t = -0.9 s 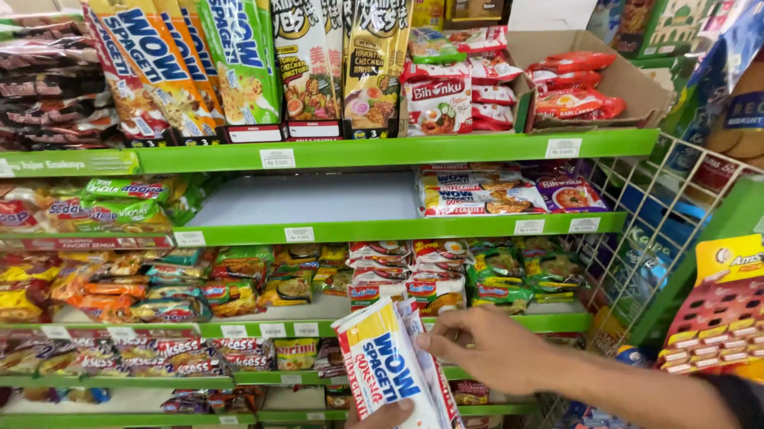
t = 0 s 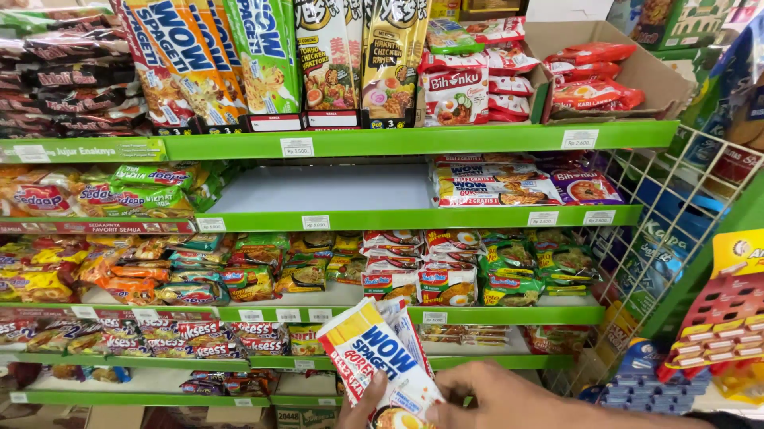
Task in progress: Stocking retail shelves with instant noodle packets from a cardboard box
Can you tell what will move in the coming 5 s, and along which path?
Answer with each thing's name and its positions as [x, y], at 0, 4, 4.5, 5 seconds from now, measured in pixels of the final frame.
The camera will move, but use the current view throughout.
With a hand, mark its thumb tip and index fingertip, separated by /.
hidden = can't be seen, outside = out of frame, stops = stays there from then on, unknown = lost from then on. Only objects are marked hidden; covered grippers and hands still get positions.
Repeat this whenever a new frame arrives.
white and yellow Wow Spageti Goreng packet: [380, 372] [481, 185] [485, 185] [496, 190]
right hand: [431, 416]/[437, 417] [486, 185]/[486, 166] [487, 190]/[491, 159] [445, 327]/[471, 326]

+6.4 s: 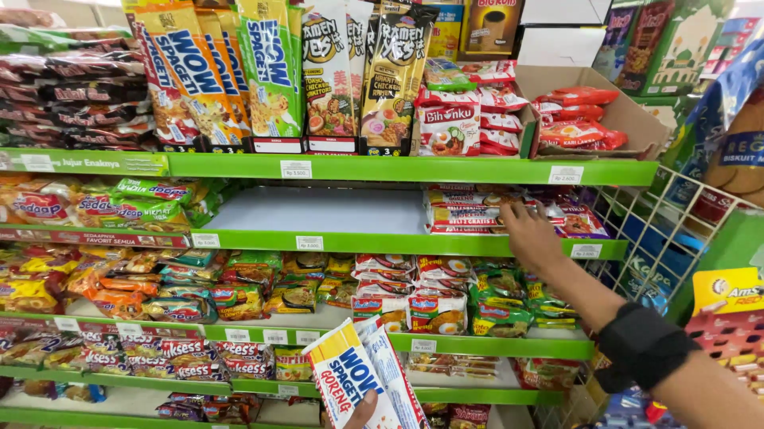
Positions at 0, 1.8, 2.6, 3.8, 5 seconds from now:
bunch of white Wow Spageti Goreng packets: [372, 381] [342, 388] [365, 418] [373, 416] [357, 420]
white and yellow Wow Spageti Goreng packet: [487, 214] [468, 219] stops
white and yellow Wow Spageti Goreng packet: [346, 384] [313, 390] [351, 412] [386, 405] [388, 393]
left hand: [370, 389]/[349, 360] outside/[325, 411] [359, 398]/[363, 386] [374, 417]/[342, 372] [352, 415]/[324, 393]
right hand: [515, 227]/[507, 212] [460, 279]/[446, 244] outside/[395, 397] outside/[397, 409] [393, 406]/[403, 396]

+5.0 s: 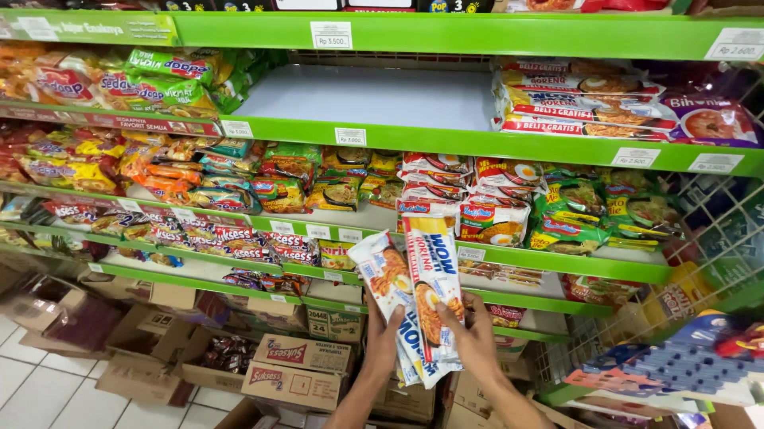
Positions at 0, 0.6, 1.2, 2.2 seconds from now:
bunch of white Wow Spageti Goreng packets: [403, 312] [393, 315] [387, 315] [414, 329]
white and yellow Wow Spageti Goreng packet: [437, 292] [429, 292] [469, 276] [495, 319]
left hand: [400, 309]/[371, 283] [398, 314]/[393, 298] [386, 313]/[390, 295] [395, 340]/[426, 309]
right hand: [442, 305]/[451, 295] [445, 306]/[442, 304] [465, 305]/[481, 274] [492, 313]/[491, 278]

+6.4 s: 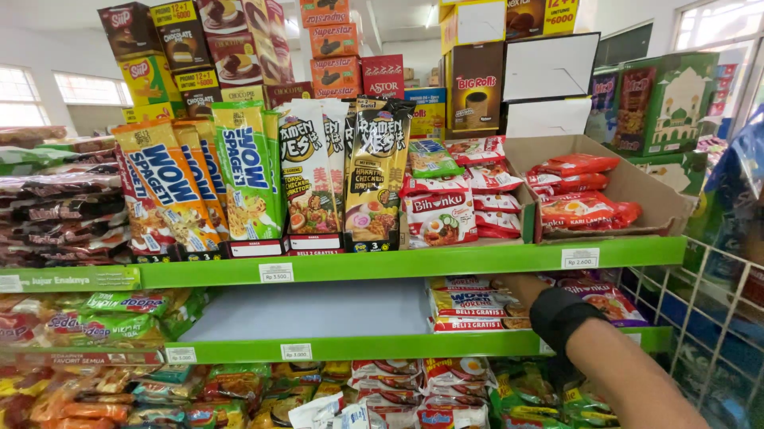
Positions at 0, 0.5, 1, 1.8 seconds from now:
white and yellow Wow Spageti Goreng packet: [483, 285] [481, 288] [488, 293] [507, 309]
right hand: [495, 280]/[491, 277] [489, 272]/[485, 273] [465, 313]/[469, 274] outside

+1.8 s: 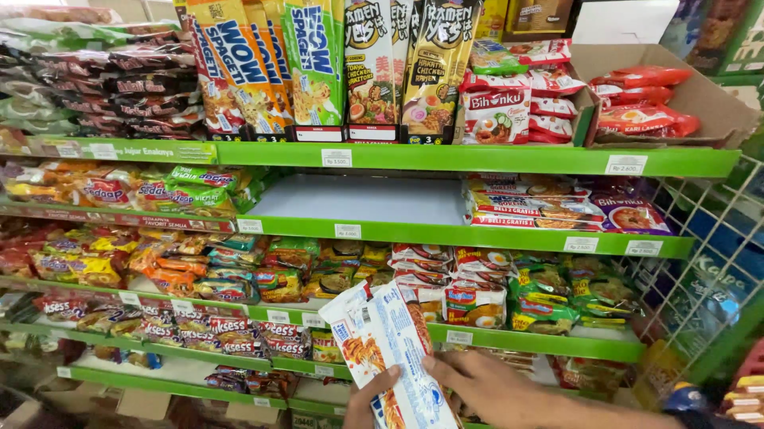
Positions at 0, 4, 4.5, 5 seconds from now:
bunch of white Wow Spageti Goreng packets: [384, 357] hidden [409, 354] [423, 350]
right hand: [426, 368]/[430, 382] [451, 306]/[461, 293] [460, 411]/[452, 347] [470, 394]/[464, 360]

